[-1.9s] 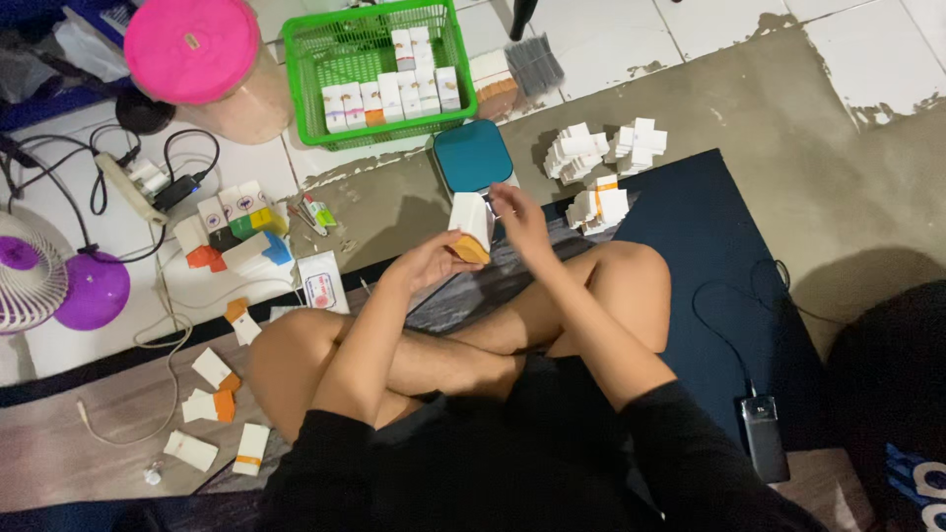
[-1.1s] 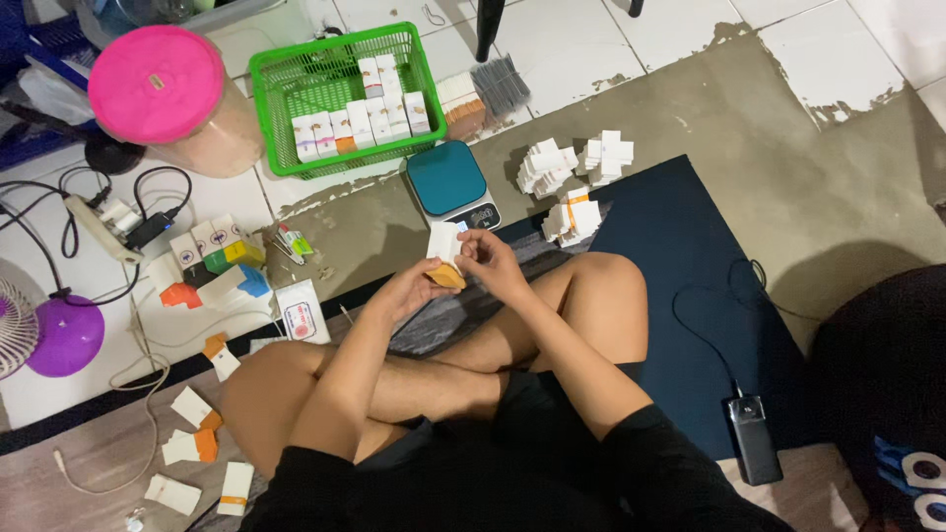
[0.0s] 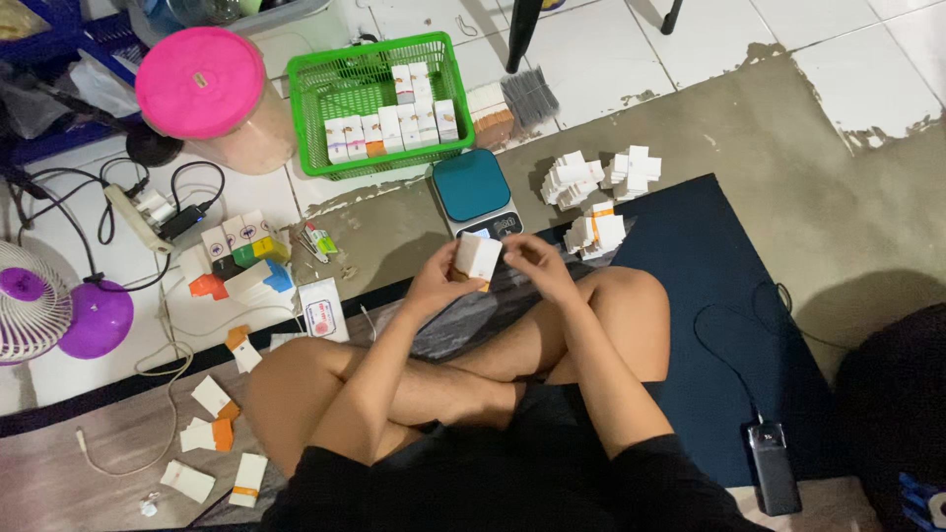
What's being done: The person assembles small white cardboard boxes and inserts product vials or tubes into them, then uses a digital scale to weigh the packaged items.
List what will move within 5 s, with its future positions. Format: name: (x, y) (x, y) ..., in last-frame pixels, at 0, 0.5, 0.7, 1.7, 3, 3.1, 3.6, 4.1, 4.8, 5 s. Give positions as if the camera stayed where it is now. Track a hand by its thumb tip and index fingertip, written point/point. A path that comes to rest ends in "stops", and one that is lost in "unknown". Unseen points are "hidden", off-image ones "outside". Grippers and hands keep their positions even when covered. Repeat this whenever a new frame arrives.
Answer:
stack of white and orange flat cartons: (476, 260) (473, 252) (473, 258) (467, 261) (450, 261) (451, 260) (471, 287) (426, 255) (430, 233) (432, 235)
clear plastic wrapper: hidden hidden hidden hidden hidden hidden hidden (544, 250) (521, 252) (521, 251)
left hand: (497, 278)/(464, 244) (492, 277)/(445, 229) (482, 264)/(463, 249) (473, 254)/(463, 258) (442, 238)/(461, 251) (439, 235)/(464, 244) (464, 258)/(481, 268) (442, 237)/(418, 246) (447, 213)/(415, 225) (450, 216)/(416, 225)
right hand: (499, 261)/(497, 248) (482, 262)/(482, 250) (486, 260)/(481, 246) (492, 260)/(498, 235) (524, 241)/(523, 242) (534, 240)/(533, 241) (581, 220)/(572, 223) (580, 222)/(581, 226) (543, 228)/(542, 230) (542, 227)/(540, 229)

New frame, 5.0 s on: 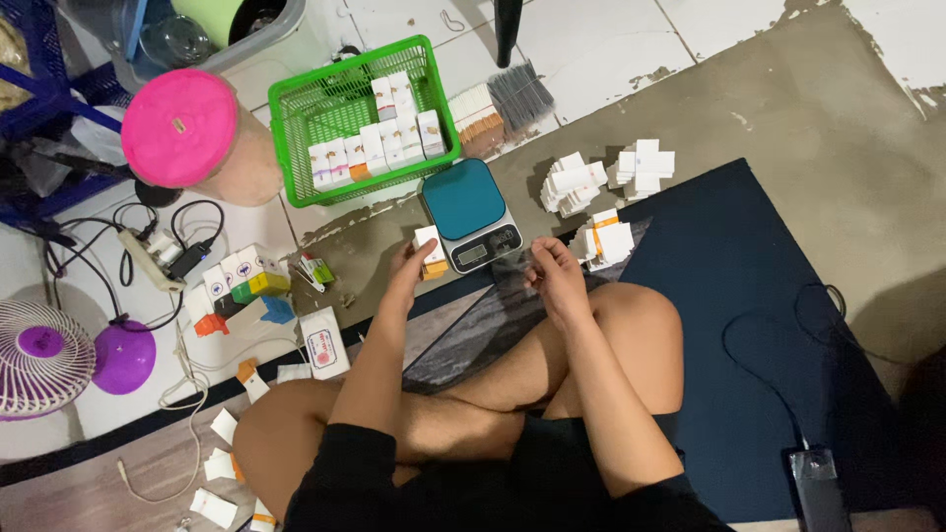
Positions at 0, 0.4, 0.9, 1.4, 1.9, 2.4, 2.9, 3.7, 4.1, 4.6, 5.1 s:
stack of white and orange flat cartons: (432, 251) (424, 259) (417, 261) stops
clear plastic wrapper: (513, 272) (512, 272) (512, 270) (494, 281) (423, 314) (369, 310) (320, 306) hidden hidden hidden (432, 362)
left hand: (441, 236)/(413, 243) (431, 244)/(408, 255) (426, 245)/(401, 252) (480, 261)/(486, 267) (409, 292)/(423, 299) (370, 329)/(444, 314) (346, 351)/(352, 335) (342, 357)/(339, 328) (428, 364)/(434, 318) (440, 369)/(472, 353) (410, 329)/(447, 334)
right hand: (535, 245)/(533, 247) (534, 247)/(531, 249) (534, 247)/(533, 249) (504, 267)/(505, 269) (437, 342)/(420, 327) (401, 333)/(402, 346) (321, 325)/(325, 299) (379, 348)/(373, 349) (388, 437)/(357, 342) (474, 372)/(444, 346) (420, 376)/(418, 354)

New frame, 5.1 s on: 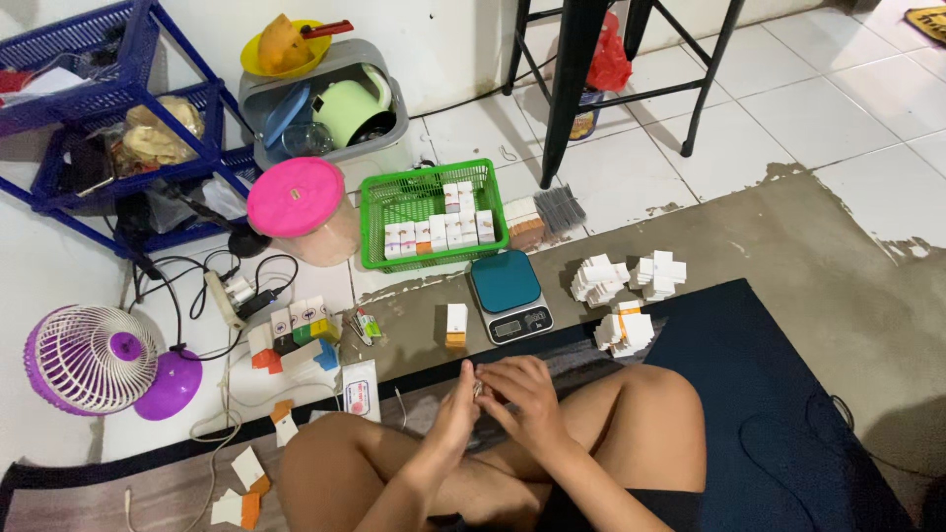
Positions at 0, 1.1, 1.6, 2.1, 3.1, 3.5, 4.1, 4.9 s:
clear plastic wrapper: (482, 390) hidden (520, 229) (497, 229) (455, 229) (432, 191) (402, 195) hidden
left hand: (465, 362)/(492, 375) (423, 264)/(425, 262) (420, 269)/(425, 267) (377, 264)/(388, 259) (389, 264)/(406, 262) (393, 264)/(412, 263) (398, 274)/(417, 274) (376, 276)/(388, 271)
right hand: (476, 395)/(478, 373) (503, 137)/(513, 110) (532, 223)/(529, 219) (476, 301)/(476, 300) (455, 221)/(454, 219) (441, 171)/(445, 173) (412, 199)/(420, 202) (443, 228)/(444, 224)

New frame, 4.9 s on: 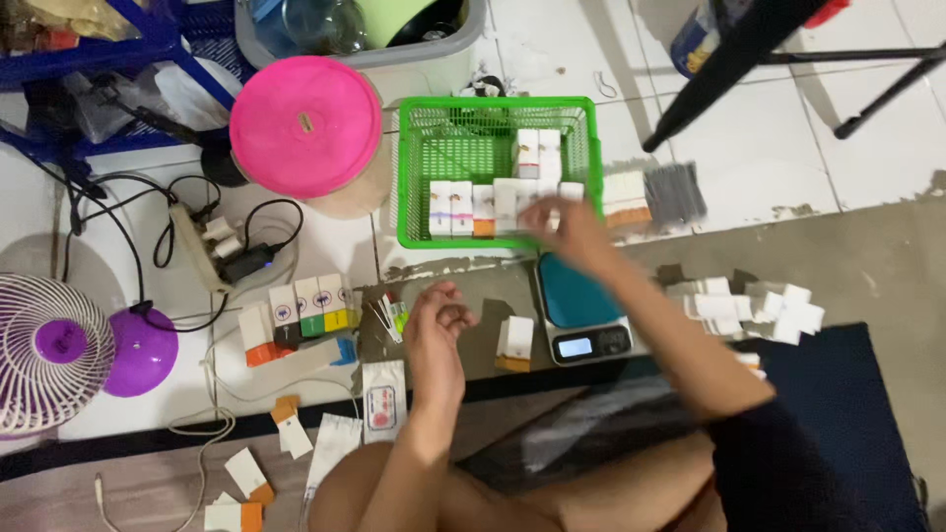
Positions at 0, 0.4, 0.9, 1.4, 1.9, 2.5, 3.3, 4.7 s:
white and orange flat carton: hidden hidden (521, 337) (590, 293) (586, 303) (585, 303) (585, 303) (595, 305)
left hand: (436, 298)/(453, 289) (443, 305)/(461, 298) (453, 300)/(473, 293) (494, 302)/(505, 300) (498, 306)/(508, 304) (506, 309)/(513, 305) (508, 308)/(517, 304) (509, 333)/(492, 332)
right hand: (528, 219)/(531, 213) (521, 324)/(520, 311) (536, 333)/(534, 322) (611, 294)/(613, 294) (624, 303)/(624, 288) (599, 311)/(595, 291) (592, 314)/(587, 294) (609, 296)/(609, 287)

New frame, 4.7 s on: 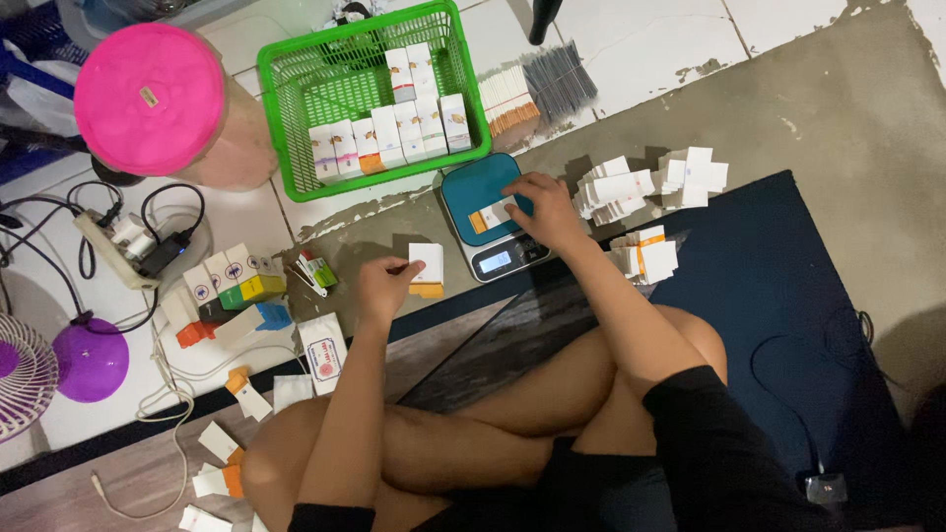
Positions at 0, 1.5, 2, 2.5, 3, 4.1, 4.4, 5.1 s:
white and orange flat carton: (492, 216) (492, 216) (492, 216) (492, 216) (490, 219) (500, 215) (500, 215) (489, 324)
white and orange flat carton: hidden (464, 266) (493, 215) (492, 216) (490, 219) (501, 215) (500, 215) (489, 324)
left hand: (421, 263)/(409, 267) (455, 267)/(448, 262) (423, 255)/(418, 255) (421, 248)/(412, 248) (446, 259)/(426, 235) (484, 225)/(482, 217) (484, 221)/(482, 218) (477, 307)/(490, 316)
right hand: (507, 203)/(503, 194) (469, 246)/(468, 240) (508, 204)/(514, 186) (496, 229)/(485, 185) (502, 244)/(484, 203) (510, 215)/(508, 208) (513, 213)/(511, 206) (511, 326)/(525, 335)

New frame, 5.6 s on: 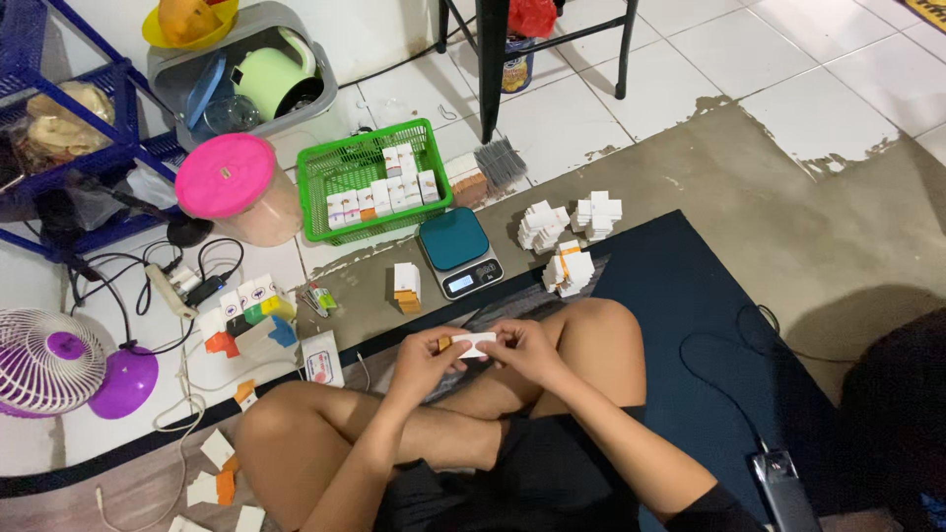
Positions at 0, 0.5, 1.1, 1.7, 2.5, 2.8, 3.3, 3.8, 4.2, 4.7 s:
white and orange flat carton: (469, 344) (546, 323) (599, 267) (596, 265) (607, 263) (605, 265) (598, 261) stops
white and orange flat carton: (469, 344) (547, 323) (600, 266) (596, 264) (607, 263) (605, 265) (598, 261) stops
white and orange flat carton: hidden hidden hidden hidden hidden hidden hidden (401, 283) (405, 271) (439, 248)
left hand: (469, 345)/(470, 331) (537, 323)/(538, 313) (584, 336)/(571, 306) (571, 329)/(558, 307) (527, 342)/(517, 337) (527, 343)/(516, 338) (453, 299)/(451, 302) (401, 289)/(390, 292) (405, 274)/(398, 275) (412, 259)/(405, 249)
right hand: (481, 346)/(482, 342) (564, 324)/(562, 315) (611, 280)/(613, 277) (610, 280)/(610, 277) (619, 279)/(621, 277) (619, 280)/(621, 278) (611, 276)/(618, 277) (583, 264)/(578, 256) (537, 262)/(530, 255) (445, 245)/(451, 249)

